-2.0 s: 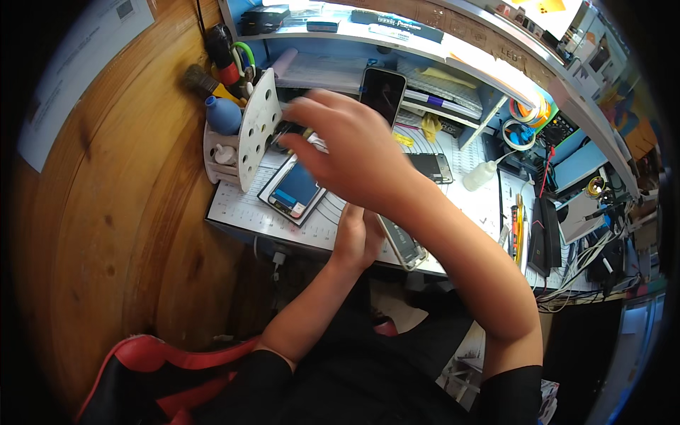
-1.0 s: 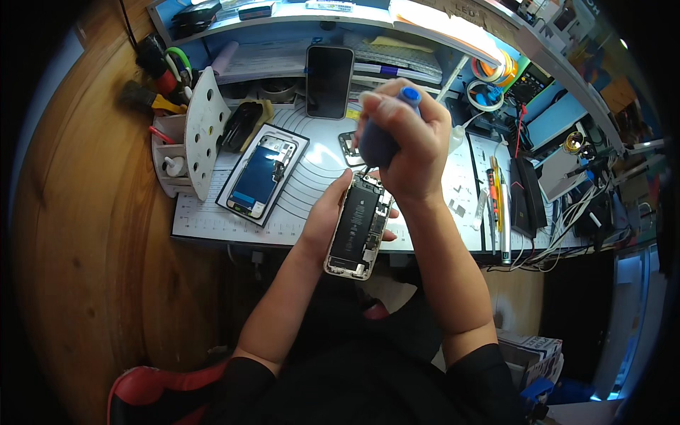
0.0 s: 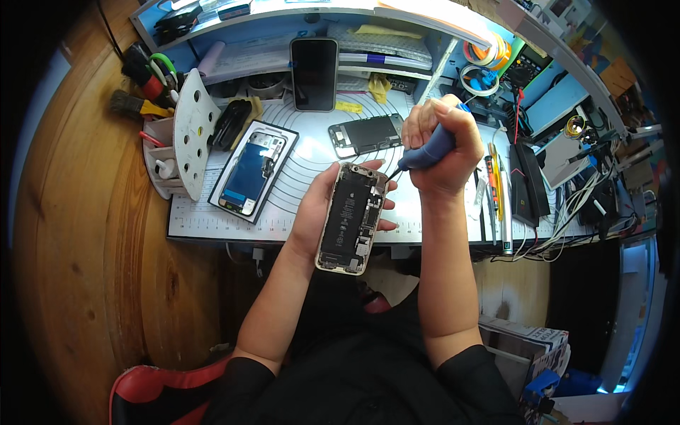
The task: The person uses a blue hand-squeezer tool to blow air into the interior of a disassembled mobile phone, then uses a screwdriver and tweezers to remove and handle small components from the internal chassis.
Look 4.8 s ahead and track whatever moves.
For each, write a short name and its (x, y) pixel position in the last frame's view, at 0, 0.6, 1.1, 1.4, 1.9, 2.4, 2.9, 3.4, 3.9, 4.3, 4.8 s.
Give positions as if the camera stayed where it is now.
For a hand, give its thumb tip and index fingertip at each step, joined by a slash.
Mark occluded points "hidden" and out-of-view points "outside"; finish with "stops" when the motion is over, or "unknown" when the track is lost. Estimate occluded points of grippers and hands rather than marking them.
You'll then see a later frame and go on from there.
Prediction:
blue rubber air blower: (433, 148) (421, 173) (437, 148) (443, 159) (423, 200) (440, 225) (462, 247) (424, 268) (432, 252) (429, 219) (427, 243)
open phone chassis with battery: (352, 219) (349, 219) (350, 218) (350, 218) (350, 217) (348, 216) (326, 199) (330, 210) stops
left hand: (335, 164)/(384, 163) (330, 164)/(379, 161) (332, 163)/(381, 162) (334, 164)/(380, 162) (333, 162)/(377, 161) (326, 160)/(377, 160) (315, 176)/(289, 140) (330, 210)/(282, 164) (327, 211)/(282, 166) stops
right hand: (447, 113)/(432, 124) (440, 136)/(425, 153) (455, 110)/(440, 119) (461, 122)/(442, 134) (450, 166)/(426, 178) (465, 199)/(447, 203) (435, 261)/(463, 231) (405, 270)/(420, 245) (405, 255)/(422, 230) (408, 219)/(425, 199) (399, 252)/(417, 226)

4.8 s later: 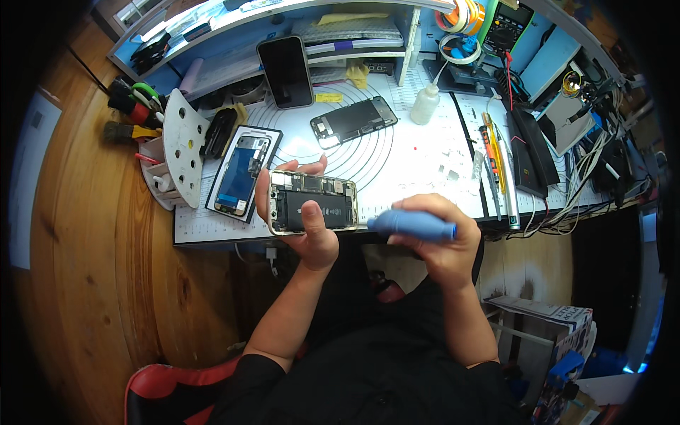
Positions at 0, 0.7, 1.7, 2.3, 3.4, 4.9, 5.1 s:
blue rubber air blower: (412, 224) (407, 230) (400, 178) (422, 185) (430, 217) (405, 178) (391, 182)
left hand: (308, 204)/(258, 169) (306, 218)/(262, 170) (364, 243)/(265, 183) (359, 241)/(264, 183) (331, 220)/(259, 174) (329, 204)/(266, 176) (331, 205)/(269, 176)
right hand: (388, 237)/(402, 207) (386, 240)/(402, 208) (370, 190)/(384, 158) (398, 195)/(411, 170) (400, 230)/(415, 197) (372, 194)/(388, 157) (355, 197)/(369, 158)

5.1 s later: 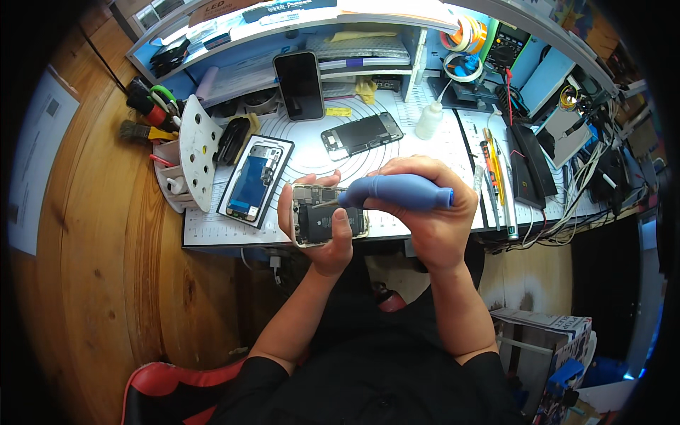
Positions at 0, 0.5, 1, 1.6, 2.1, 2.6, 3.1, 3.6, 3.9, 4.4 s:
blue rubber air blower: (399, 191) (385, 247) (403, 260) (434, 222) (428, 231) (430, 226) (430, 226) (430, 205) (428, 191) (424, 183)
left hand: (341, 213)/(284, 183) (343, 214)/(281, 187) (341, 212)/(280, 186) (334, 222)/(280, 183) (326, 227)/(279, 182) (329, 225)/(280, 181) stops
right hand: (366, 204)/(380, 169) (358, 253)/(359, 221) (382, 260)/(383, 232) (399, 237)/(420, 204) (402, 247)/(411, 223) (405, 236)/(416, 211) (407, 234)/(419, 208) (406, 215)/(419, 187) (406, 200)/(418, 178) (397, 194)/(411, 165)

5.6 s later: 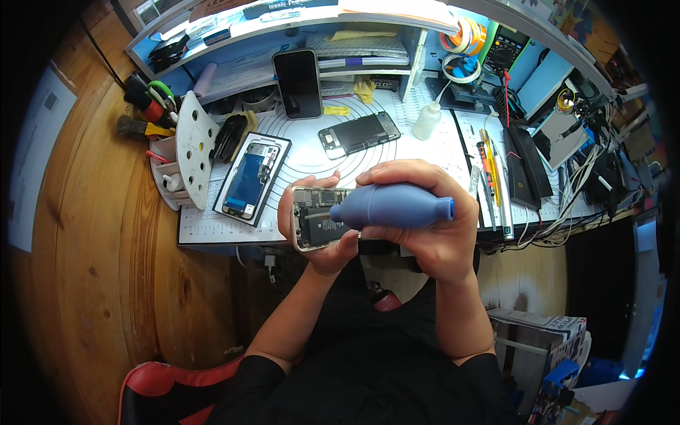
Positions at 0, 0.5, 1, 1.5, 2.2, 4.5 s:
blue rubber air blower: (393, 206) (418, 186) (419, 193) (428, 200) (454, 238) (500, 243)
open phone chassis with battery: (325, 218) (329, 218) (327, 218) (327, 219) (301, 216) (297, 224)
left hand: (357, 241)/(280, 188) (368, 248)/(288, 187) (368, 245)/(287, 190) (356, 246)/(283, 190) (269, 210)/(245, 182) (253, 196)/(268, 182)
right hand: (367, 224)/(376, 182) (392, 202)/(405, 170) (392, 204)/(406, 175) (404, 208)/(416, 183) (432, 249)/(458, 220) (484, 245)/(498, 228)

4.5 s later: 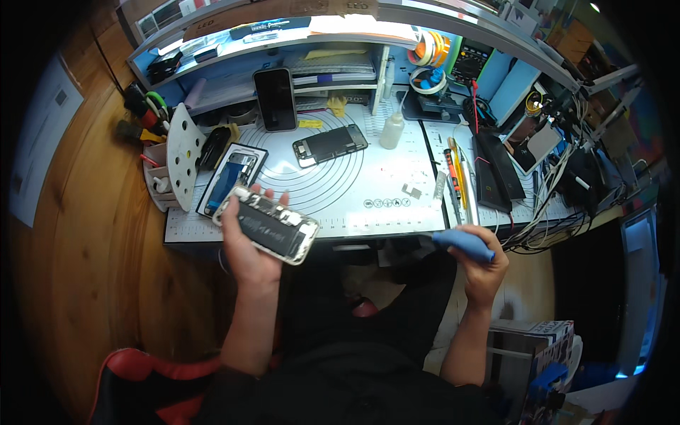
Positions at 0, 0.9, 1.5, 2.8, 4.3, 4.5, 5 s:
blue rubber air blower: (464, 243) (461, 279) (460, 281) (473, 154) stops
open phone chassis with battery: (269, 225) (341, 209) (339, 211) (326, 217) (343, 217) (342, 218) (326, 159)
detached black phone screen: (329, 146) (329, 146) (329, 146) (329, 146) (333, 145) (333, 145) (248, 149)
left hand: (230, 199)/(245, 188) (299, 206)/(303, 192) (312, 193)/(298, 199) (389, 262)/(398, 177) (326, 164)/(316, 135) (328, 166)/(315, 138) (242, 188)/(233, 134)
right hand: (449, 246)/(462, 229) (444, 293)/(468, 261) (441, 295)/(472, 266) (404, 318)/(390, 191) (353, 242)/(358, 194) (353, 245)/(357, 198) (332, 182)/(336, 141)

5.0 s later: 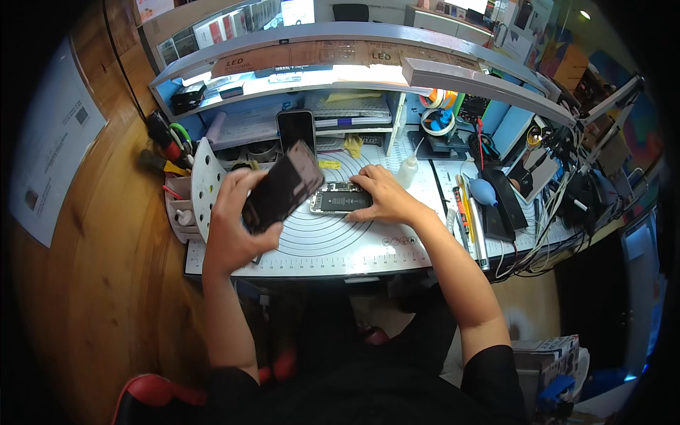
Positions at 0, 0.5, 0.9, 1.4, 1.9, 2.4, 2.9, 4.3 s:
detached black phone screen: (280, 190) (319, 291) (346, 295) (382, 291) (380, 291) (378, 292) (381, 255) (343, 239)
orange and black screwdriver: (460, 210) (460, 210) (460, 210) (460, 210) (460, 210) (460, 210) (460, 210) (454, 194)
left hand: (274, 227)/(265, 175) (307, 320)/(303, 273) (326, 318)/(337, 268) (332, 288)/(338, 255) (330, 290)/(338, 257) (328, 292)/(336, 259) (342, 284)/(341, 252) (346, 260)/(352, 218)
right hand: (352, 220)/(354, 181) (346, 210)/(346, 172) (372, 246)/(355, 263) (430, 273)/(407, 273) (428, 274)/(406, 274) (427, 276)/(404, 275) (424, 267)/(403, 258) (459, 203)/(460, 203)

